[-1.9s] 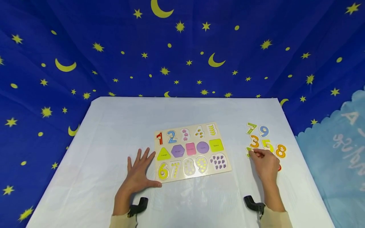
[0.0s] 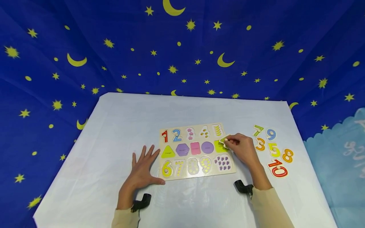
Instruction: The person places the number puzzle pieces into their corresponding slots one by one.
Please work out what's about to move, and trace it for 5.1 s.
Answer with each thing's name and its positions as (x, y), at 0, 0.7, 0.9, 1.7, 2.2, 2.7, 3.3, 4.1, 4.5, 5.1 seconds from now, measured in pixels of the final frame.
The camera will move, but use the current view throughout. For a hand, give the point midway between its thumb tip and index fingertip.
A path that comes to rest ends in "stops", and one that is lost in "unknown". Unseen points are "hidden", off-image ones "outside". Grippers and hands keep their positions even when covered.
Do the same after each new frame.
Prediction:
green number 4 puzzle piece: (224, 142) (210, 136) (206, 135) (203, 132) stops
right hand: (224, 141) (210, 136) (207, 135) (202, 133) (208, 134) (236, 148) (266, 159) (279, 173) (282, 171) (280, 168)

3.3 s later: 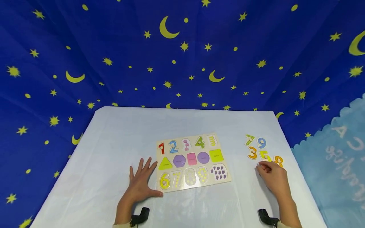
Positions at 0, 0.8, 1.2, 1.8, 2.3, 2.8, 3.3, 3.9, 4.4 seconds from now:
red number 10 puzzle piece: (270, 174) (271, 174) (270, 175) (269, 174) (265, 173) (258, 171) (247, 169) (235, 168) (225, 170)
right hand: (258, 165) (271, 179) (273, 176) (271, 174) (267, 173) (259, 171) (248, 169) (235, 168) (225, 169)

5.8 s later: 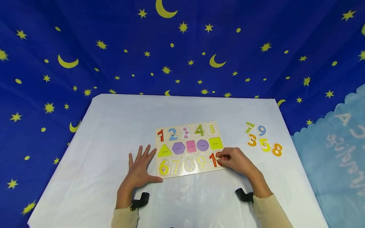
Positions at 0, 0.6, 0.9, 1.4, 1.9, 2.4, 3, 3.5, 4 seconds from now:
right hand: (216, 161) (230, 151) (240, 148) (254, 142) stops

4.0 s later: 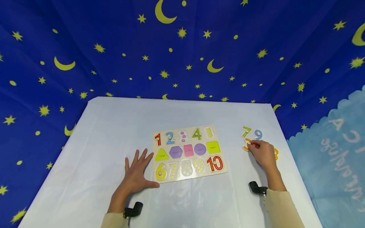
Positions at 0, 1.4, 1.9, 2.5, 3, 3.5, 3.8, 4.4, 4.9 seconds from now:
orange number 3 puzzle piece: (247, 144) (236, 139) (231, 137) (222, 134) (217, 133) (209, 134) (206, 134) (198, 134) (191, 135)
right hand: (249, 144) (238, 138) (232, 136) (223, 132) (218, 131) (210, 132) (206, 132) (199, 133) (191, 134)

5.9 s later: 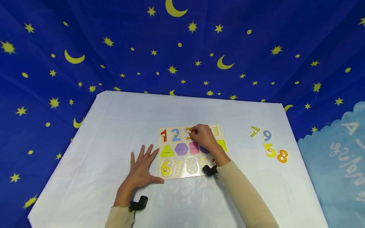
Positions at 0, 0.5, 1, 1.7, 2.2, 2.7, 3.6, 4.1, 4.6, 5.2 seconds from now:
right hand: (188, 133) (188, 133) (193, 134) (209, 138) (230, 142) (250, 143) (264, 145) (273, 150) stops

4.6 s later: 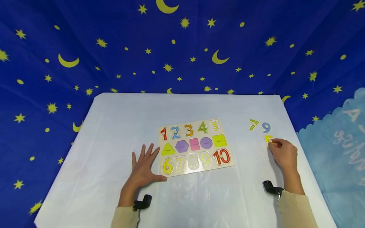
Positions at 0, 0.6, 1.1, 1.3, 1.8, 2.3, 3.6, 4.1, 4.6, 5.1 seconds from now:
yellow number 5 puzzle piece: (269, 141) (269, 140) (268, 140) (268, 139) (264, 138) (258, 137) (231, 130) (224, 128) (216, 124) (215, 124)
right hand: (271, 143) (271, 142) (272, 142) (270, 141) (266, 139) (260, 138) (232, 131) (223, 128) (216, 125) (215, 126)

